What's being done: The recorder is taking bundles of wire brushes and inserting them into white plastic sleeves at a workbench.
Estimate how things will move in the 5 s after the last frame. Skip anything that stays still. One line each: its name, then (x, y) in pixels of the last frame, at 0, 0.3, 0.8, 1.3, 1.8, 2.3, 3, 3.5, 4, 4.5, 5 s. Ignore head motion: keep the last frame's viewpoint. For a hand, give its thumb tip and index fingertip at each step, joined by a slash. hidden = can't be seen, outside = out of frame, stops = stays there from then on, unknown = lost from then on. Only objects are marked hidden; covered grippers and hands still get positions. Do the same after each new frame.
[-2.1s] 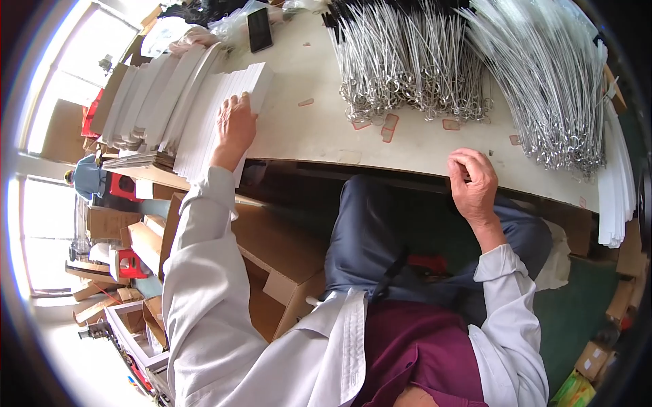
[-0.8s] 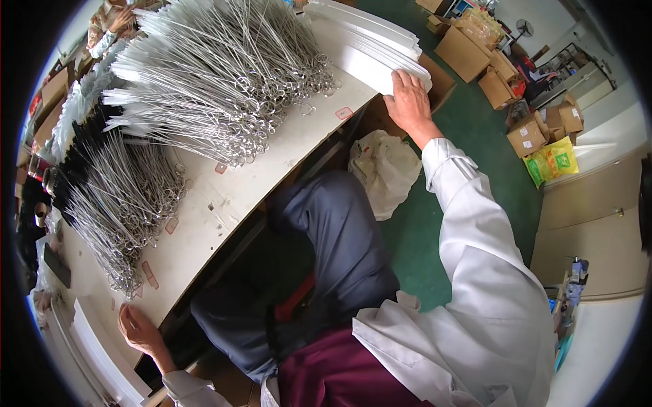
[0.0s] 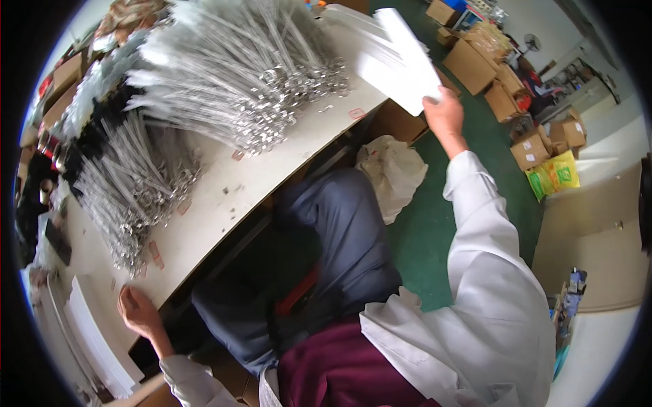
long white cardboard sleeve box: (410, 56) (344, 70) (191, 260) (193, 268) (196, 273) (196, 278) (193, 279) (202, 265) (191, 252) (192, 231) (200, 237)
left hand: (131, 288)/(127, 286) (150, 290)/(150, 289) (226, 262)/(200, 224) (217, 260)/(195, 230) (222, 264)/(200, 233) (225, 268)/(204, 238) (229, 261)/(211, 232) (212, 281)/(187, 249) (198, 273)/(169, 243) (196, 247)/(173, 230) (213, 263)/(181, 238)
right hand: (426, 96)/(437, 87) (370, 117)/(375, 85) (256, 239)/(232, 220) (254, 223)/(237, 202) (239, 230)/(241, 213) (234, 225)/(245, 231) (242, 250)/(215, 223) (247, 246)/(218, 221) (232, 237)/(205, 212) (225, 217)/(204, 199) (232, 247)/(205, 212)

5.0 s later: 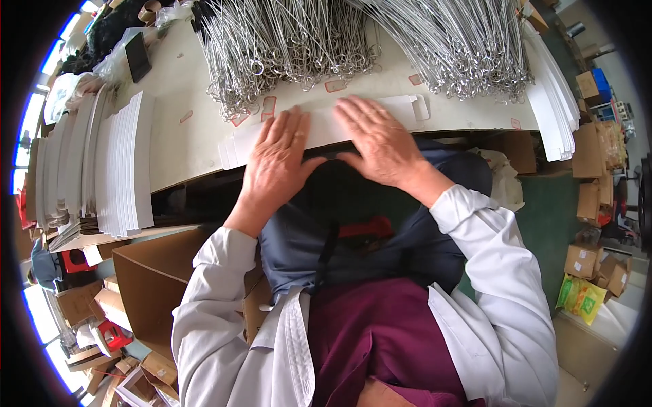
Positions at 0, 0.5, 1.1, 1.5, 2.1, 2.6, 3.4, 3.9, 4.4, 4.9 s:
long white cardboard sleeve box: (321, 125) (335, 146) (309, 215) (329, 219) (341, 220) (342, 222) (338, 222) (338, 221) (332, 221) (324, 220)
left hand: (314, 158)/(301, 114) (265, 177)/(253, 145) (323, 205)/(311, 171) (335, 212)/(324, 171) (353, 207)/(343, 179) (360, 209)/(343, 183) (355, 217)/(338, 190) (353, 221)/(337, 191) (349, 216)/(330, 188) (350, 215)/(330, 188)
right hand: (345, 154)/(344, 106) (402, 140)/(396, 111) (373, 177)/(379, 149) (357, 179)/(352, 170) (348, 195)/(346, 193) (353, 195)/(351, 180) (351, 188)/(353, 187) (354, 188)/(358, 196) (348, 204)/(346, 187) (343, 209)/(342, 185)

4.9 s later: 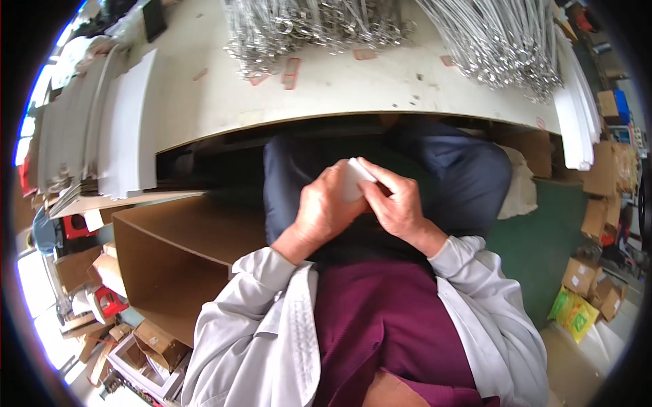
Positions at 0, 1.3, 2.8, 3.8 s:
long white cardboard sleeve box: (346, 188) (190, 104) stops
left hand: (365, 191)/(347, 160) (295, 38)/(278, 32) outside (271, 57)/(298, 69)
right hand: (360, 183)/(360, 158) (403, 89)/(403, 86) (335, 23)/outside (335, 7)/outside

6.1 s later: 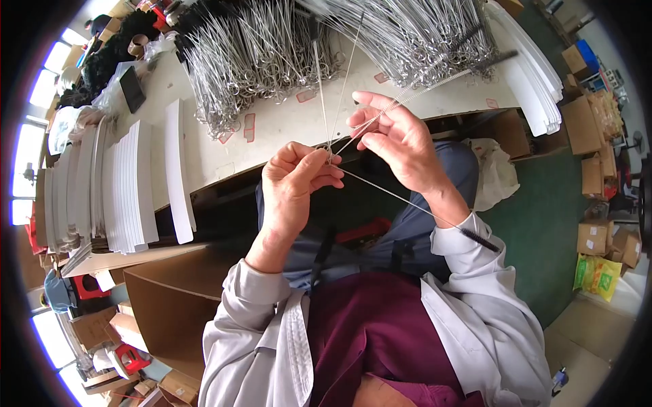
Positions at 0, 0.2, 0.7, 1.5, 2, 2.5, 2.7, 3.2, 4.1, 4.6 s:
bunch of black-bristled wire brushes: (392, 110) (396, 129) (393, 124) (379, 115) (357, 80) (351, 58) (351, 47) (348, 84) (489, 47) (478, 43)
left hand: (317, 149)/(321, 157) (317, 146)/(321, 154) (337, 161)/(341, 170) (329, 195)/(332, 178) (345, 182)/(351, 182) (358, 87)/(357, 82) (359, 43)/(372, 38) (386, 17)/(390, 29) (375, 33)/(365, 46) (416, 35)/(410, 42)
right hand: (365, 135)/(357, 96) (335, 184)/(346, 108) (373, 117)/(350, 134) (350, 118)/(340, 155) (336, 80)/(330, 109) (331, 62)/(340, 84) (329, 51)/(340, 83) (331, 100)/(340, 142) (470, 45)/(470, 53) (457, 42)/(460, 49)

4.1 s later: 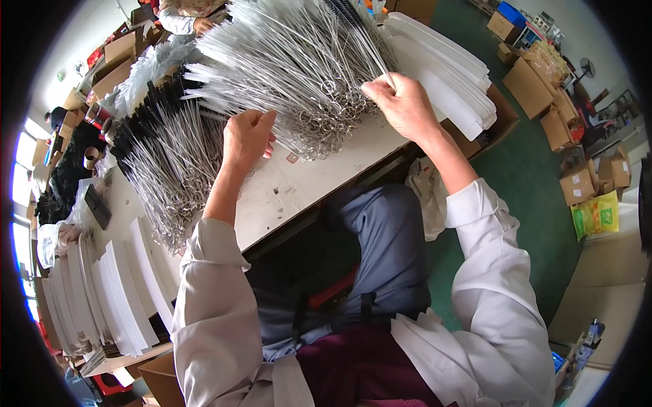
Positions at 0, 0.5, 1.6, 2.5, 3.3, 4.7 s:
bunch of black-bristled wire brushes: (385, 76) (373, 77) (358, 71) (330, 66) (244, 207) (260, 244)
bunch of white-bristled wire brushes: hidden (260, 90) (265, 65) (202, 35) (243, 245) (255, 247)
left hand: (273, 112)/(271, 127) (302, 106)/(302, 113) (305, 99)/(301, 101) (78, 47)/(114, 20) (173, 197)/(176, 203) (240, 243)/(245, 235)
right hand: (364, 85)/(369, 92) (350, 88)/(357, 92) (330, 77)/(329, 83) (316, 54)/(303, 64) (245, 221)/(236, 243) (274, 252)/(270, 264)

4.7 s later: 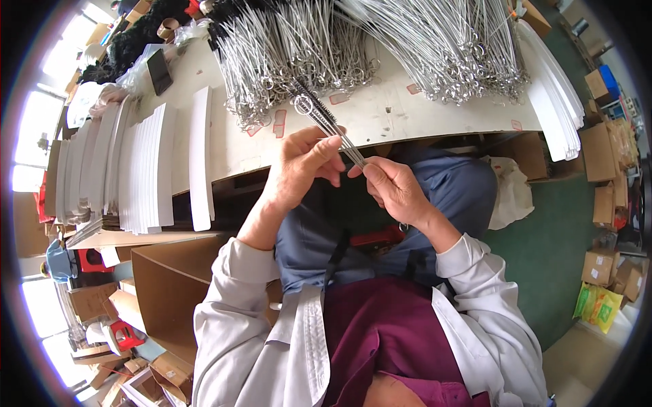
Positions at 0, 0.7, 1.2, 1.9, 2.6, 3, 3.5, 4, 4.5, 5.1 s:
long white cardboard sleeve box: (200, 158) (200, 158) (205, 152) (172, 151) (183, 159) (179, 160) (224, 163) (220, 164) (251, 161) (297, 216)
bunch of black-bristled wire brushes: (354, 153) (366, 154) (355, 161) (336, 207) (339, 205) (336, 203) (314, 184) (318, 180) (329, 181) (343, 182)
bunch of white-bristled wire brushes: (349, 154) (363, 154) (353, 162) (339, 210) (343, 208) (341, 206) (317, 186) (328, 185) (334, 185) (341, 185)
left hand: (339, 141)/(341, 138) (306, 146)/(299, 145) (221, 183)/(194, 172) (189, 141)/(197, 128) (195, 149)/(212, 135) (201, 154)/(217, 137) (246, 155)/(266, 151) (233, 152)/(253, 149) (304, 179)/(315, 175) (321, 219)/(305, 200)
right hand: (367, 166)/(354, 178) (368, 167)/(361, 163) (360, 169)/(350, 174) (347, 211)/(342, 223) (347, 208)/(346, 223) (345, 207)/(346, 222) (320, 189)/(325, 203) (348, 192)/(355, 193) (320, 171)/(332, 175) (337, 168)/(343, 168)

